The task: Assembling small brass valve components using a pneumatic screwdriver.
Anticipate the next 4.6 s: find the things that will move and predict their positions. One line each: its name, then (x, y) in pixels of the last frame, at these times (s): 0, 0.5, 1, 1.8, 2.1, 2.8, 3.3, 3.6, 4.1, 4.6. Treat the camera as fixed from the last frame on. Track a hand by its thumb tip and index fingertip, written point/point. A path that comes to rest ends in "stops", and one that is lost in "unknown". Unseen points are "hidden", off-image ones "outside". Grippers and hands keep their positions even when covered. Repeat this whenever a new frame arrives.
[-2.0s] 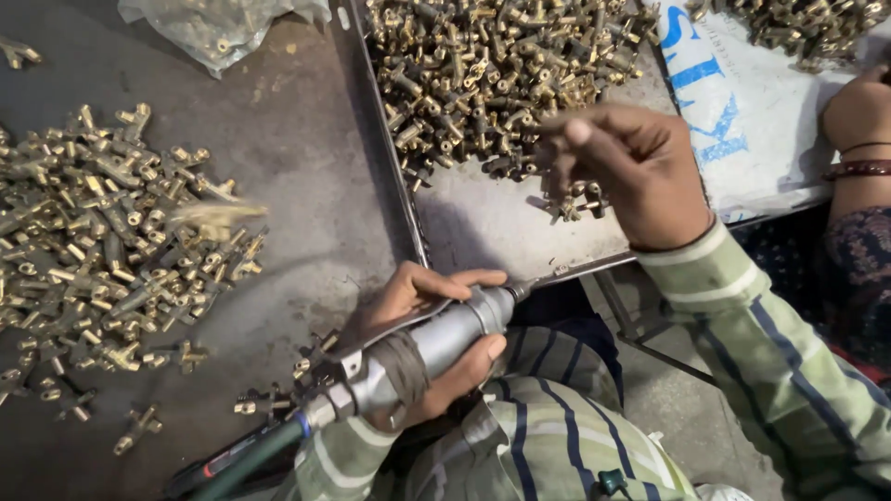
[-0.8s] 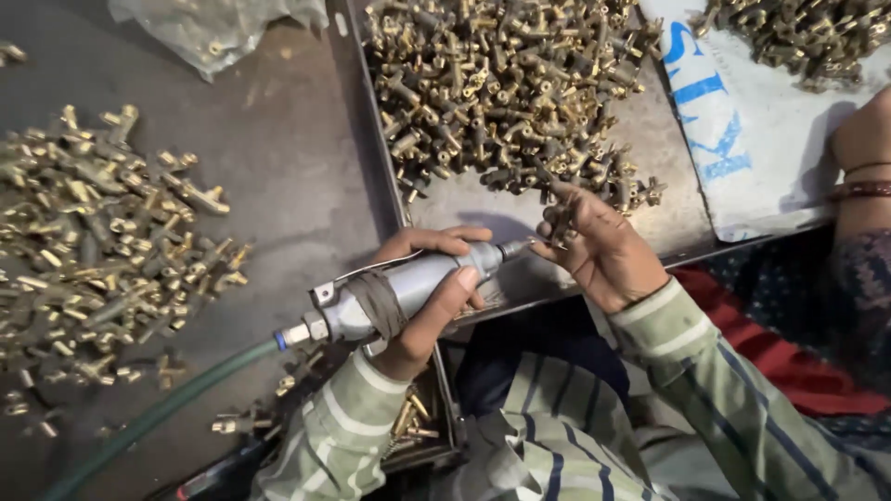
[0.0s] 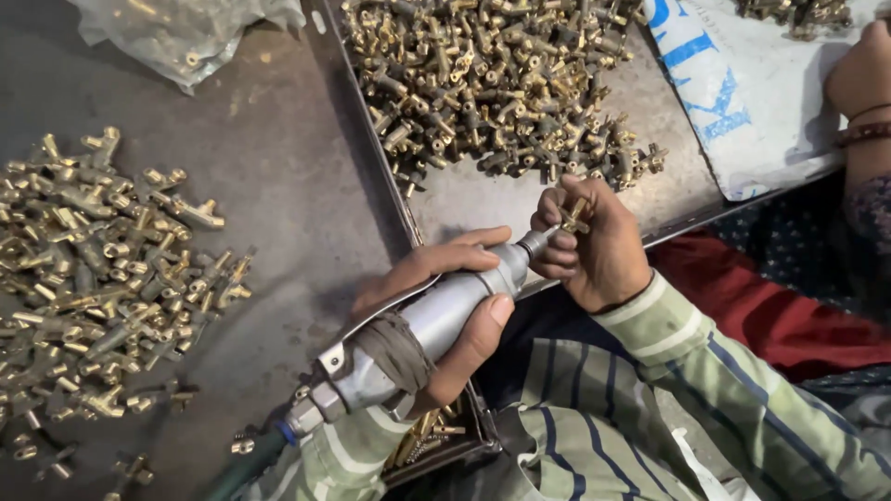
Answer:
silver pneumatic screwdriver: (425, 327) (421, 300) (418, 293) (428, 306) (473, 331) (393, 279) (414, 318) (417, 312) (401, 287) (422, 289)
brass valve body: (572, 217) (589, 204) (598, 213) hidden hidden hidden hidden hidden hidden hidden
brass valve body: hidden hidden hidden hidden (529, 158) (540, 193) (557, 184) (570, 191) (577, 195) hidden
left hand: (500, 306)/(488, 257) (490, 279)/(483, 236) (468, 262)/(465, 229) (471, 273)/(464, 249) (540, 309)/(525, 277) (459, 243)/(446, 205) (490, 289)/(471, 243) (491, 283)/(472, 237) (455, 256)/(447, 219) (481, 265)/(474, 234)
right hand: (572, 178)/(561, 220) (591, 163)/(575, 214) (606, 165)/(585, 219) (545, 200)/(556, 228) (534, 166)/(527, 138) (563, 164)/(532, 162) (557, 144)/(542, 187) (562, 147)/(553, 199) (574, 154)/(559, 197) (529, 162)/(532, 168)

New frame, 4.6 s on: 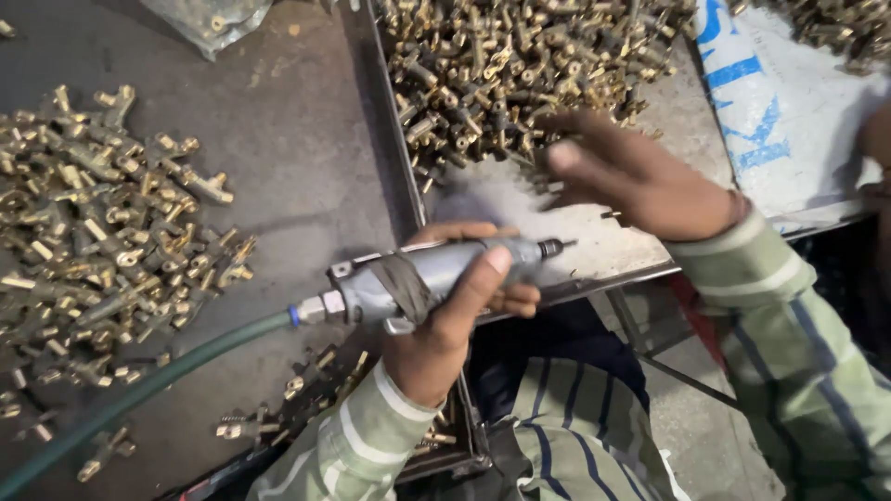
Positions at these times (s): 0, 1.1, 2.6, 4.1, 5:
silver pneumatic screwdriver: (432, 277) (397, 282) (481, 333) (425, 286) (470, 323)
brass valve body: hidden (566, 211) (599, 193) (48, 415) (48, 415)
brass valve body: hidden (519, 184) (519, 184) (582, 180) (597, 193)
left hand: (493, 259)/(489, 228) (476, 257)/(463, 207) (546, 320)/(555, 268) (501, 262)/(483, 214) (540, 303)/(528, 259)
right hand: (550, 165)/(552, 172) (561, 208)/(562, 224) (585, 158)/(589, 202) (601, 153)/(561, 173) (585, 155)/(587, 201)

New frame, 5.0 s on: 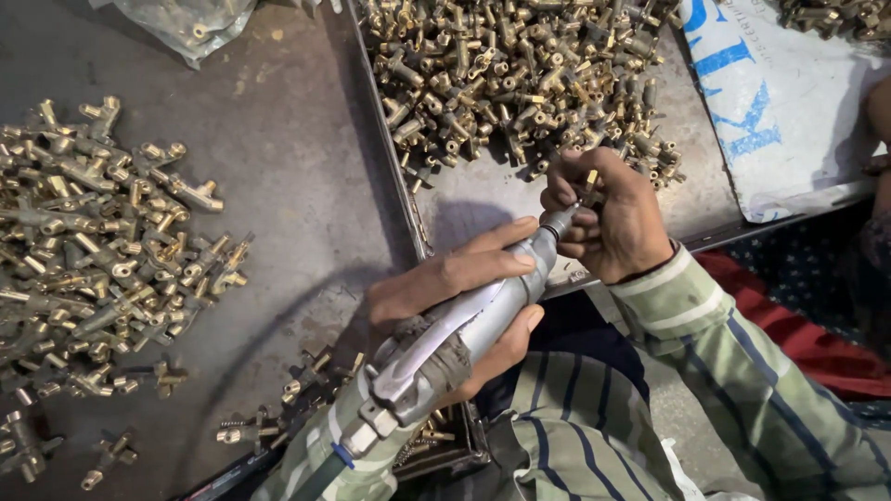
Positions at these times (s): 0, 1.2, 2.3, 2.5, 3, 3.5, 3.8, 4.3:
silver pneumatic screwdriver: (459, 331) (448, 324) (476, 344) (465, 338) (526, 385) (461, 346) (434, 335) (401, 288)
handful of brass valve bodies: hidden hidden hidden hidden (443, 141) (439, 186) (500, 201) (500, 201)
left hand: (530, 307)/(517, 264) (530, 306)/(496, 247) (539, 319)/(542, 284) (541, 321)/(523, 269) (580, 400)/(554, 341) (531, 340)/(492, 291) (517, 313)/(474, 266) (470, 262)/(457, 237)
right hand: (574, 149)/(578, 197) (578, 159)/(577, 196) (575, 167)/(582, 206) (567, 167)/(574, 211) (419, 152)/(410, 115) (453, 219)/(434, 171) (534, 259)/(502, 222) (545, 216)/(549, 183)

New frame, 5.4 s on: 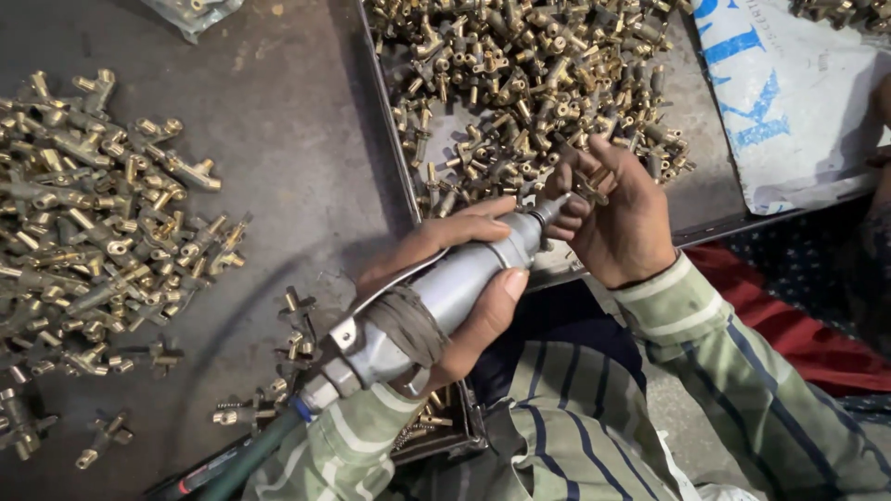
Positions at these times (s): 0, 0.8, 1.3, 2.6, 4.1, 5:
silver pneumatic screwdriver: (434, 301) (411, 255) (433, 261) (433, 302) (419, 306) (416, 325)
brass valve body: (586, 186) (599, 202) hidden hidden hidden hidden
left hand: (515, 279)/(501, 228) (470, 233)/(466, 199) (499, 251)/(506, 219) (520, 278)/(500, 232) (480, 284)/(470, 246) (484, 297)/(468, 254)
right hand: (599, 138)/(571, 182) (596, 161)/(585, 204) (562, 177)/(584, 211) (593, 152)/(568, 194) (545, 192)/(560, 216) (587, 177)/(566, 191)

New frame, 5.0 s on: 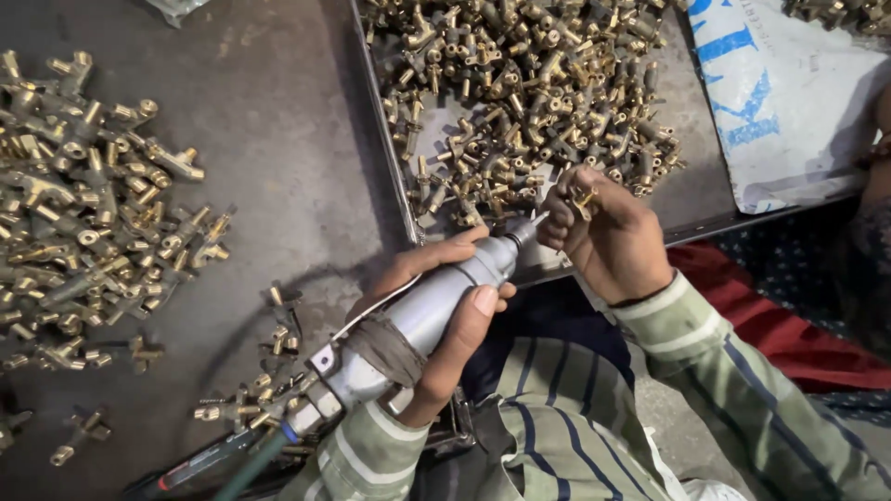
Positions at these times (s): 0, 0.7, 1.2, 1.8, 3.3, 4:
silver pneumatic screwdriver: (415, 323) (433, 335) (448, 356) (475, 391) (471, 393) (487, 429)
brass valve body: (582, 202) (580, 217) (580, 225) hidden hidden hidden
brass valve body: hidden hidden hidden (480, 231) (480, 231) (485, 249)
left hand: (485, 295)/(469, 250) (508, 322)/(483, 260) (518, 343)/(504, 300) (539, 394)/(537, 335) (538, 356)/(526, 322) (549, 425)/(545, 377)
right hand: (591, 173)/(569, 187) (574, 173)/(569, 219) (559, 191)/(571, 232) (529, 215)/(524, 190) (563, 173)/(555, 225) (504, 259)/(480, 235)

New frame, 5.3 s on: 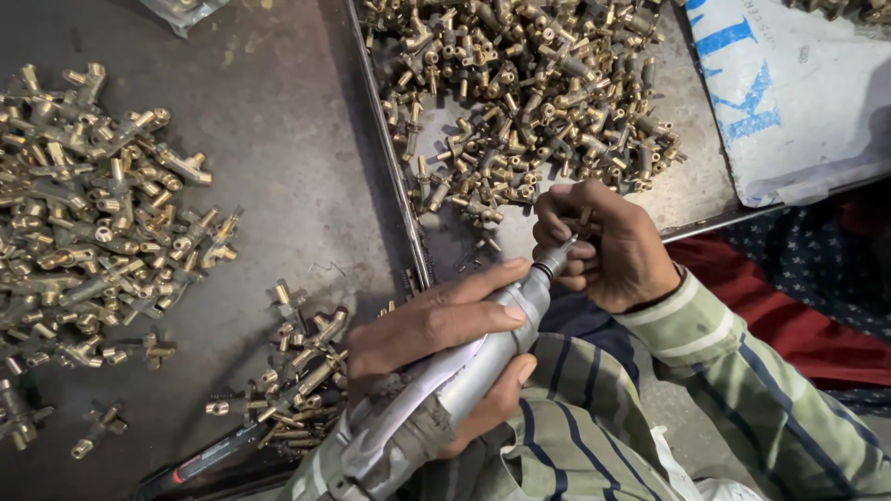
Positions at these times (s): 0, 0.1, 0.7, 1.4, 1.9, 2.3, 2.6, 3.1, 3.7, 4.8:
silver pneumatic screwdriver: (445, 379) (447, 381) (489, 416) (423, 359) (402, 336) (397, 298) (408, 307) (466, 354) (407, 346) (413, 328)
brass valve body: hidden hidden hidden (575, 210) (588, 224) (583, 225) (584, 223) hidden hidden hidden
brass valve body: hidden hidden hidden (478, 222) (478, 222) (478, 222) (478, 222) (478, 222) (529, 212) (594, 230)
left hand: (523, 349)/(510, 316) (523, 350)/(508, 313) (547, 417)/(540, 360) (502, 330)/(478, 274) (474, 305)/(455, 257) (431, 269)/(442, 240) (444, 277)/(450, 246) (533, 349)/(531, 313) (476, 327)/(462, 284) (475, 299)/(457, 255)
right hand: (565, 184)/(573, 234) (565, 187)/(574, 236) (493, 262)/(479, 239) (576, 159)/(551, 210) (592, 170)/(572, 225) (594, 178)/(568, 226) (594, 180)/(573, 225) (498, 226)/(503, 203) (546, 218)/(525, 188) (586, 185)/(581, 230)

